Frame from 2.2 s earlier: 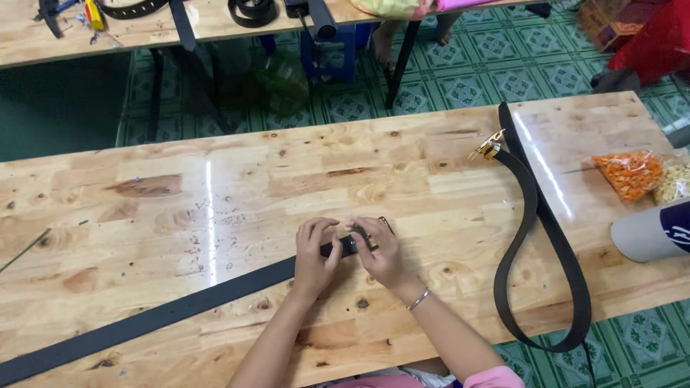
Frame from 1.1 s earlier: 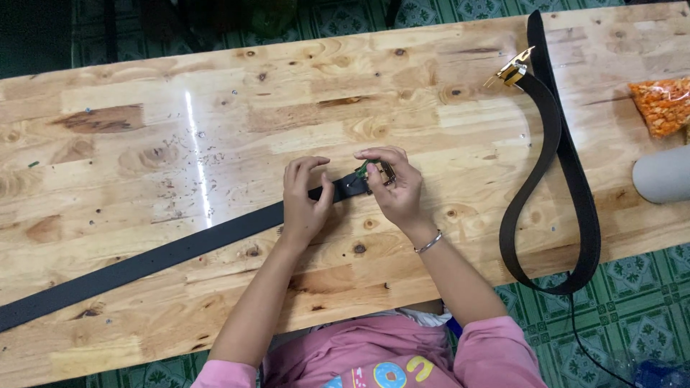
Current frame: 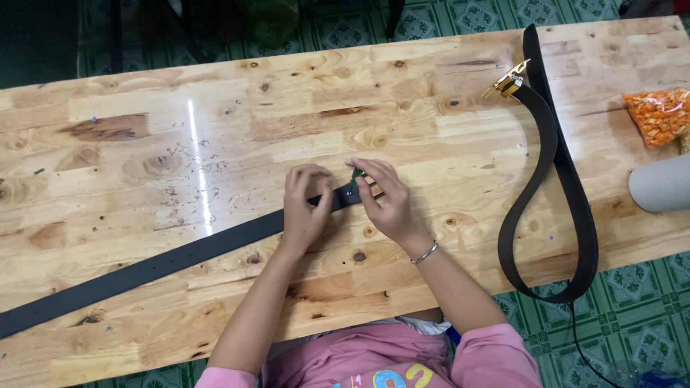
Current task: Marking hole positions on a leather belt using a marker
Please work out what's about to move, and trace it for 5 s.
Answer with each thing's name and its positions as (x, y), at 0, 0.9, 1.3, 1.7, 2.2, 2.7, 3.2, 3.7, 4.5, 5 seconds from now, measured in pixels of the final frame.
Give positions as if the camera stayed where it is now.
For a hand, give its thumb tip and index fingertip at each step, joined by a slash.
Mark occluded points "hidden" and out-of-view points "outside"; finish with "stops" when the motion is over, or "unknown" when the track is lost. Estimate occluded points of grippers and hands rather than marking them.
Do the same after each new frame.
left hand: (328, 183)/(330, 175) (349, 198)/(344, 194) (349, 199)/(345, 195) (348, 199)/(346, 193) (349, 199)/(345, 191) (349, 200)/(345, 188) (348, 198)/(346, 186) (348, 200)/(346, 186) (349, 200)/(344, 183) (357, 208)/(343, 183)

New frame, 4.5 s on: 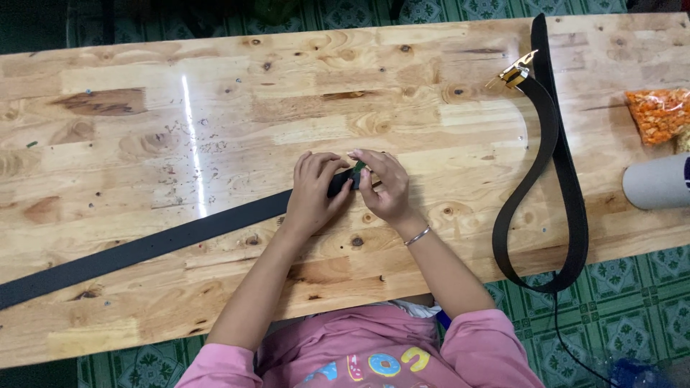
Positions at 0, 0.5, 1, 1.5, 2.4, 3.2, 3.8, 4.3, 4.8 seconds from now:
right hand: (362, 168)/(355, 153) (361, 165)/(356, 146) (356, 166)/(360, 150) (353, 164)/(365, 150) (353, 163)/(376, 174) (355, 167)/(363, 157) (364, 161)/(360, 150) (356, 164)/(365, 150) (361, 164)/(370, 147)

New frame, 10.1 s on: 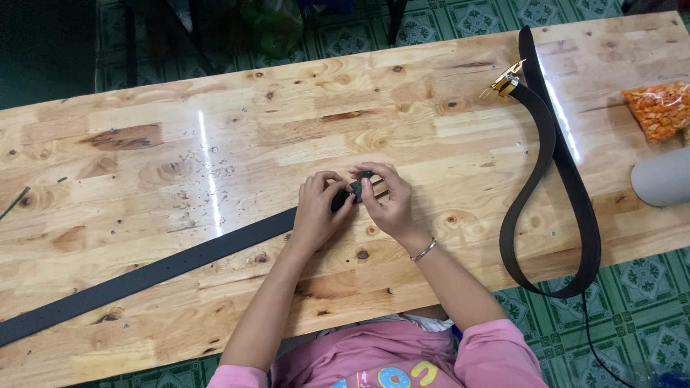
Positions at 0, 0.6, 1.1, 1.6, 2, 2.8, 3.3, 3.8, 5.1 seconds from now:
left hand: (353, 199)/(349, 193) (352, 198)/(349, 192) (352, 199)/(350, 192) (353, 198)/(349, 193) (353, 198)/(349, 193) (351, 198)/(347, 189) (353, 208)/(334, 189) stops
right hand: (364, 177)/(358, 166) (358, 177)/(349, 160) (355, 175)/(352, 160) (358, 174)/(360, 157) (358, 175)/(353, 156) stops

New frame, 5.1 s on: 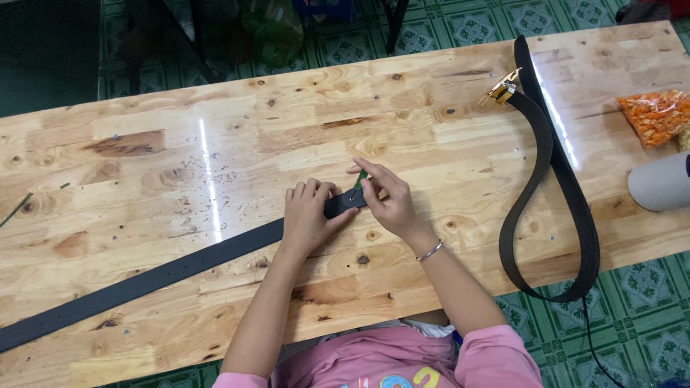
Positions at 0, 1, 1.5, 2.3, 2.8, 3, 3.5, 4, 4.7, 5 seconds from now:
left hand: (355, 213)/(335, 196) (354, 213)/(334, 195) (354, 212)/(345, 191) (352, 212)/(344, 192) (356, 211)/(351, 185) (359, 207)/(353, 184) (364, 211)/(354, 188) (356, 214)/(345, 193) stops

